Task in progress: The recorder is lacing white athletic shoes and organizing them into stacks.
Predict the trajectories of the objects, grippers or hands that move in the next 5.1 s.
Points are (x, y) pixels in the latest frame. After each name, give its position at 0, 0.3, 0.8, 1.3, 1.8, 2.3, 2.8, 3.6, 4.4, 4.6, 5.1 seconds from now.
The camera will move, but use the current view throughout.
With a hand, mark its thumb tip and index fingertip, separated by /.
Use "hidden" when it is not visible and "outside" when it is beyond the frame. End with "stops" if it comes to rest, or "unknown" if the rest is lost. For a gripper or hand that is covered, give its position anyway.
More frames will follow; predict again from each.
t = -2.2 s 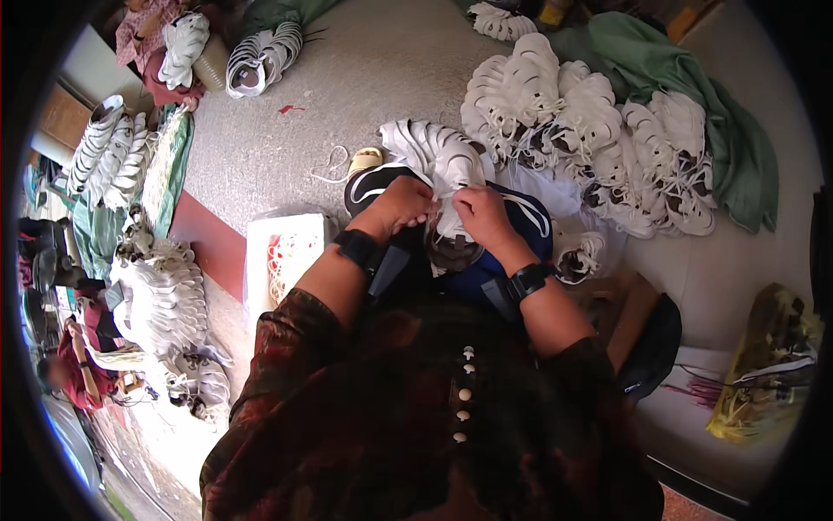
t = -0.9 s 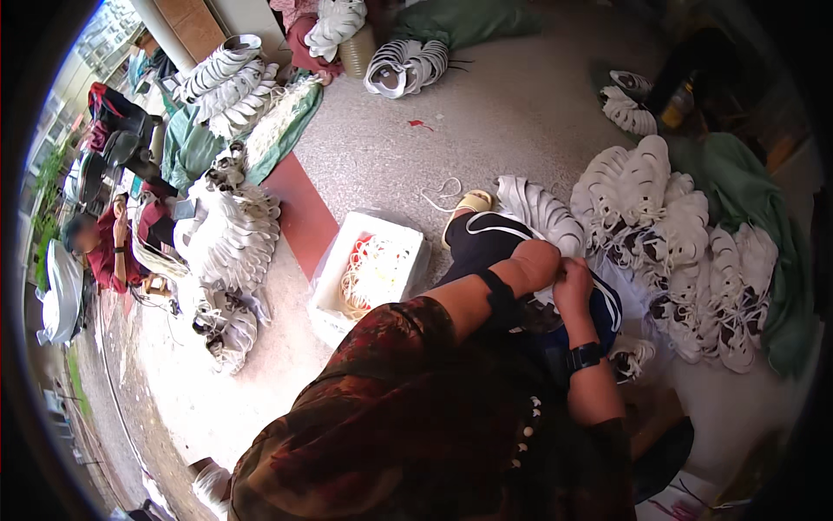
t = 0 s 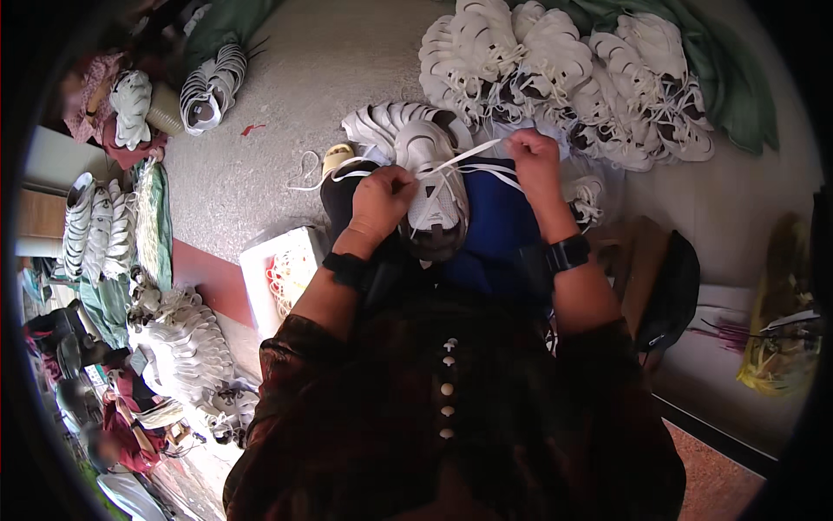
left hand: (415, 191)/(411, 188) (427, 189)/(427, 185) (256, 273)/(253, 269) (409, 171)/(397, 168) (403, 180)/(406, 175) (406, 169)/(409, 162) (406, 179)/(395, 180) (413, 196)/(410, 186) (323, 216)/(321, 217) (250, 254)/(250, 258) (232, 318)/(228, 317)
right hand: (492, 150)/(494, 158) (496, 137)/(494, 150) (607, 194)/(610, 196) (456, 172)/(457, 173) (437, 161)/(448, 170) (453, 163)/(455, 163) (462, 168)/(467, 176) (467, 188)/(457, 165) (516, 182)/(518, 183) (615, 181)/(615, 179) (682, 218)/(683, 223)

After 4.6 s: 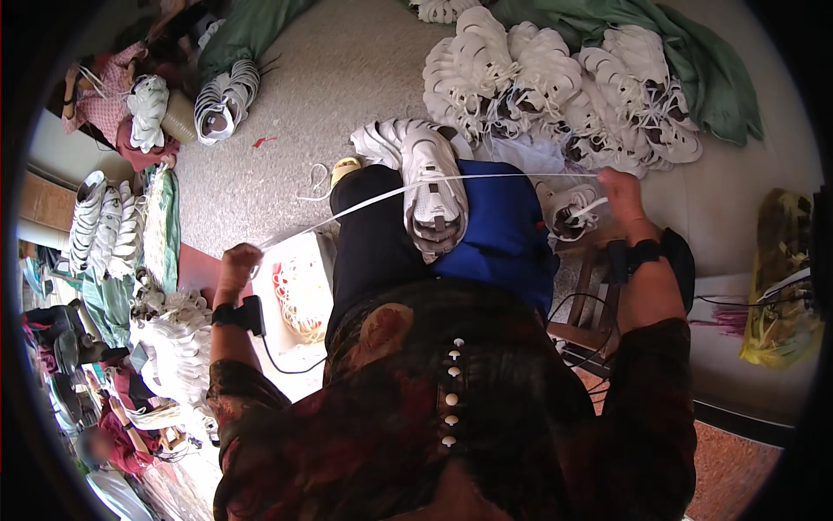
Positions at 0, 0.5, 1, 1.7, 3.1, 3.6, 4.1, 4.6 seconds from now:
white shoelace: (433, 180) (428, 180) (429, 179) (431, 176) (420, 185) (419, 176) stops
left hand: (259, 255)/(258, 258) (236, 322)/(232, 320) (405, 200)/(403, 201) (416, 193)/(417, 193) (410, 182)/(407, 184) (408, 180)/(406, 179) (421, 203)/(414, 202) (408, 199)/(412, 196)
right hand: (602, 178)/(602, 176) (672, 213)/(673, 217) (454, 184)/(463, 188) (445, 183)/(454, 183) (427, 196)/(426, 187) stops

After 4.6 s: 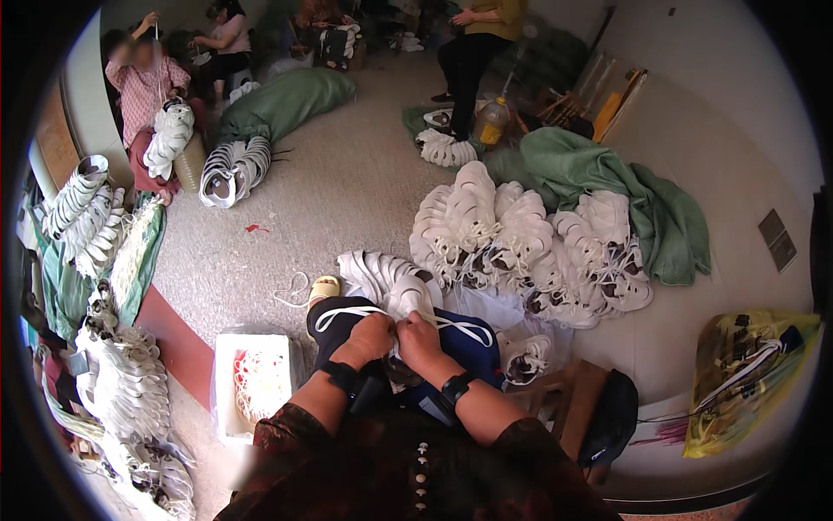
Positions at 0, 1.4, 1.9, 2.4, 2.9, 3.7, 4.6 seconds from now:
white shoelace: (397, 320) (402, 325) (420, 321) (423, 324) (423, 323) (434, 327) (404, 327)
left hand: (387, 335)/(391, 333) (391, 329)/(393, 331) (399, 338)/(392, 338) (400, 332)/(398, 333) (401, 333)/(399, 333) (406, 335)/(409, 333) (371, 290)/(373, 296)
right hand: (403, 333)/(402, 331) (408, 344)/(410, 342) (451, 320)/(447, 324) (469, 333)/(465, 337) (471, 334)/(468, 339) (467, 337)/(464, 340) (425, 336)/(424, 337)

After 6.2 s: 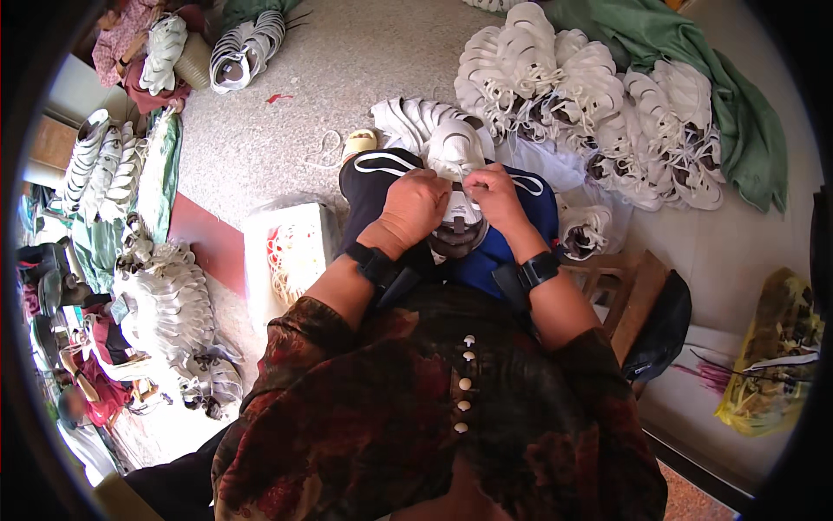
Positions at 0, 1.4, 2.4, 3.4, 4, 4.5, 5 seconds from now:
left hand: (441, 195)/(445, 191) (445, 192)/(446, 185) (421, 162)/(422, 158) (438, 175)/(433, 177) (438, 178)/(425, 175) (378, 189)/(386, 172) (425, 196)/(424, 178)
right hand: (469, 190)/(466, 187) (468, 188)/(467, 186) (494, 175)/(493, 174) (480, 170)/(477, 175) (478, 180)/(488, 187) (537, 185)/(541, 183) (490, 195)/(497, 182)

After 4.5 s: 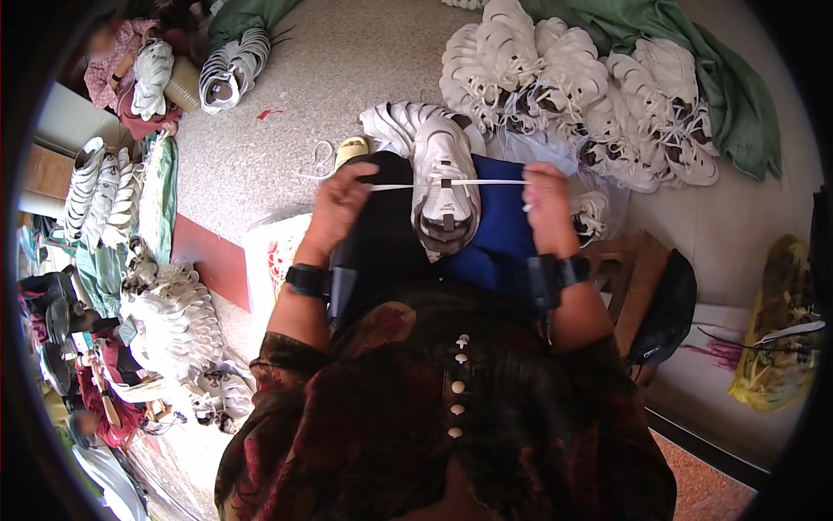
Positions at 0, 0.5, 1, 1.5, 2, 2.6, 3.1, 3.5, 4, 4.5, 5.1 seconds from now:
left hand: (366, 192)/(373, 175) (413, 195)/(411, 178) (424, 183)/(419, 182) (423, 184)/(415, 178) (423, 186)/(425, 188) (425, 185)/(419, 179) (413, 206)/(412, 203) (340, 202)/(339, 202) (237, 268)/(237, 268) (294, 241)/(294, 248) (415, 189)/(415, 190)
right hand: (526, 175)/(529, 172) (479, 189)/(484, 175) (472, 178)/(468, 175) (462, 181)/(466, 171) (465, 175)/(462, 172) (460, 185)/(461, 182) (481, 187)/(478, 182) (532, 195)/(530, 193) (651, 238)/(651, 240) (629, 218)/(630, 223) (471, 184)/(480, 188)

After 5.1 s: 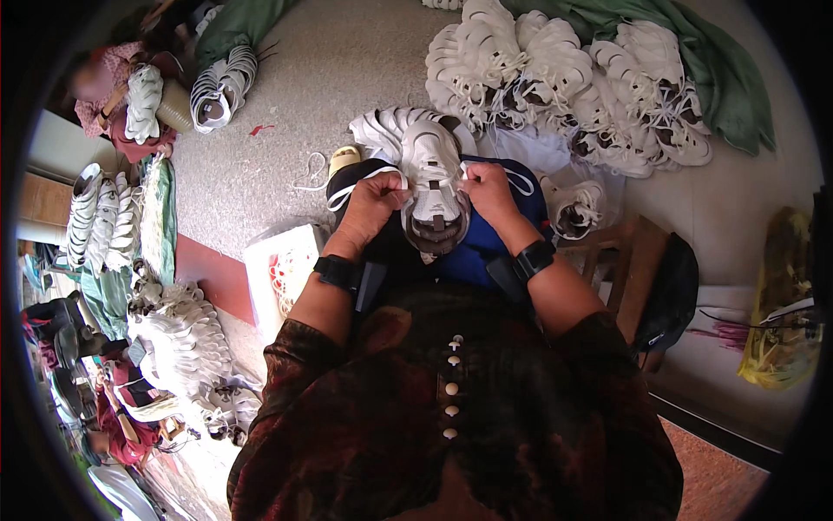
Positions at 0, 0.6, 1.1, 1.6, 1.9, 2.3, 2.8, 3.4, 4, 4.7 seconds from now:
white shoelace: (433, 181) (430, 181) (447, 184) (434, 183) (418, 186) (423, 191) (422, 186) (415, 189) (445, 186) (429, 191)
white athletic shoe upper: (433, 194) (432, 195) (441, 200) (434, 195) (428, 201) (427, 202) (426, 205) (421, 208) (441, 201) (441, 201)
left hand: (405, 194)/(405, 196) (405, 195)/(404, 198) (444, 195)/(441, 191) (415, 225)/(408, 222) (382, 194)/(383, 198) (412, 189)/(409, 189) (412, 189)/(406, 191) (404, 198)/(405, 192) (428, 206)/(427, 206) (288, 231)/(289, 231)
right hand: (460, 185)/(469, 188) (453, 179)/(459, 181) (456, 191)/(458, 187) (456, 193)/(463, 192) (424, 197)/(427, 196) (429, 198)/(429, 190) (434, 195)/(425, 188) (431, 193)/(430, 191) (480, 156)/(478, 163) (579, 197)/(576, 197)

